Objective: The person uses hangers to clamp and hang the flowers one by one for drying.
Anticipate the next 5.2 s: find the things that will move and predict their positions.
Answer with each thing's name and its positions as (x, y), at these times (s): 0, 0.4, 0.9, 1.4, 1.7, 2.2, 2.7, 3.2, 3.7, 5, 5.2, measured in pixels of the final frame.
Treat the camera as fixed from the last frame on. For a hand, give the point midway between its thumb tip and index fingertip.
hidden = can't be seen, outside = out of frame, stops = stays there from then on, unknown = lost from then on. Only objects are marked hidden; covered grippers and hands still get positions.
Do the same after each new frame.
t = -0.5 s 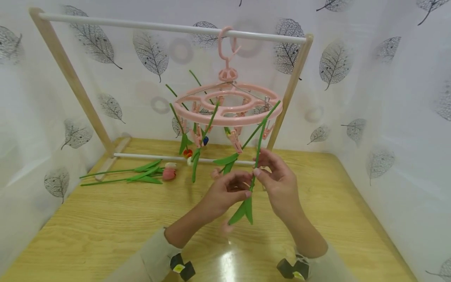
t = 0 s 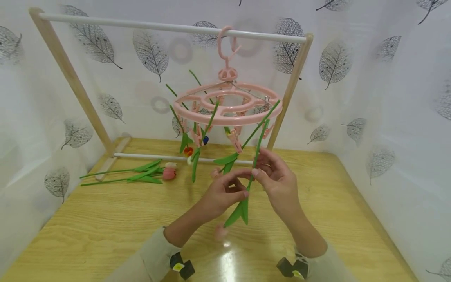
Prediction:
pale pink tulip: (251, 180) (243, 178) (242, 178) (241, 178) (238, 176) (229, 170) (223, 166) (226, 173) (231, 180) (240, 168) (241, 167)
pink round clip hanger: (227, 103) (227, 103) (226, 103) (218, 103) (217, 104) (218, 104) (218, 104) (220, 104) (223, 104) stops
left hand: (252, 182) (244, 177) (243, 178) (241, 178) (239, 178) (229, 170) (224, 164) (228, 171) (234, 179) (245, 162) (245, 161)
right hand: (257, 160) (284, 132) (279, 107) (266, 120) (261, 125) (245, 130) (238, 130) (243, 128) (267, 110) (242, 140) (244, 142)

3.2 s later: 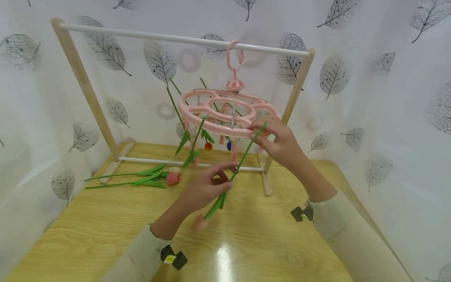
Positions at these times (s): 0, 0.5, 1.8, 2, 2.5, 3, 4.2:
pale pink tulip: (233, 177) (237, 184) (245, 173) (246, 172) (245, 169) (241, 163) (242, 163)
left hand: (235, 175) (240, 183) (250, 167) (250, 167) (250, 165) (248, 160) (248, 158)
right hand: (250, 134) (274, 117) (249, 146) (251, 148) (254, 150) (253, 151) (249, 149)

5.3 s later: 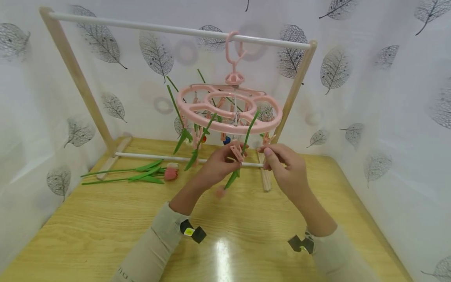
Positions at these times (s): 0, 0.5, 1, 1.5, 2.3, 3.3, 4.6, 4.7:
deep pink tulip: (131, 179) (131, 179) (131, 179) (131, 179) (126, 184) (135, 194) (170, 216) (173, 220)
left hand: (245, 154) (234, 152) (196, 171) (150, 172) (125, 182) (134, 192) (173, 214) (176, 217)
right hand: (263, 151) (277, 125) (277, 120) (274, 123) (274, 124) (268, 127) stops

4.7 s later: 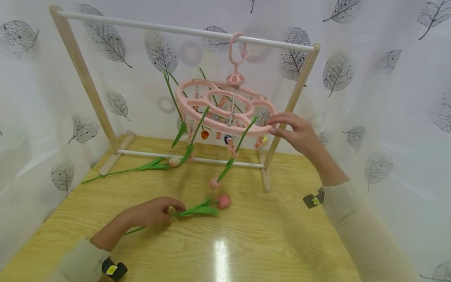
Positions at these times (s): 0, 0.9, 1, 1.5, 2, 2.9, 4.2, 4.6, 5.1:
deep pink tulip: (177, 215) (223, 196) (227, 192) (232, 186) (233, 189) (241, 179) (240, 173) (240, 176) (247, 184)
pink round clip hanger: (226, 105) (235, 106) stops
left hand: (178, 215) (221, 197) (225, 193) (228, 189) (225, 193) (194, 151) (238, 177) (238, 176) (244, 188)
right hand: (269, 127) (257, 172) (246, 178) (232, 183) (231, 185) (237, 183) (236, 178) (238, 179) (248, 174)

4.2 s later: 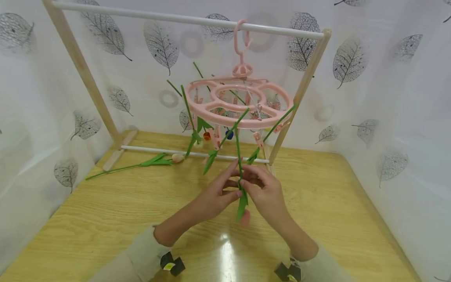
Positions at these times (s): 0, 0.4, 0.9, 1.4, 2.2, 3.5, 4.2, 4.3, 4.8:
deep pink tulip: (240, 174) (239, 177) (245, 186) (246, 184) (242, 185) (243, 185) (243, 186) (242, 185) (239, 183)
pink round clip hanger: (240, 101) (240, 101) (240, 101) (240, 101) (240, 101) (231, 98) (230, 100) stops
left hand: (241, 174) (241, 174) (247, 186) (247, 185) (244, 184) (246, 186) (245, 185) (245, 185) (242, 182)
right hand: (239, 176) (241, 176) (251, 172) (256, 167) (304, 95) (267, 127) (270, 128) (267, 129) (252, 132)

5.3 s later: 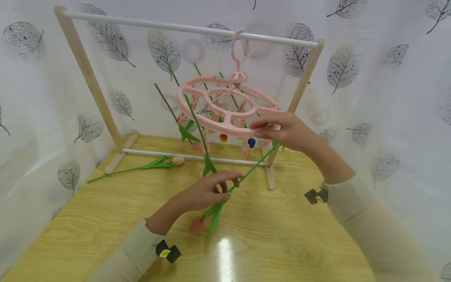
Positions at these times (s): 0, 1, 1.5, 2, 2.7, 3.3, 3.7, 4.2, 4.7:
deep pink tulip: (234, 186) (236, 187) (237, 185) (241, 173) (246, 164) (246, 161) stops
left hand: (237, 186) (238, 189) (239, 185) (246, 170) (251, 159) (252, 154) stops
right hand: (255, 133) (275, 138) (257, 143) (257, 144) (257, 146) (256, 145) (254, 143) (252, 145) (253, 147)

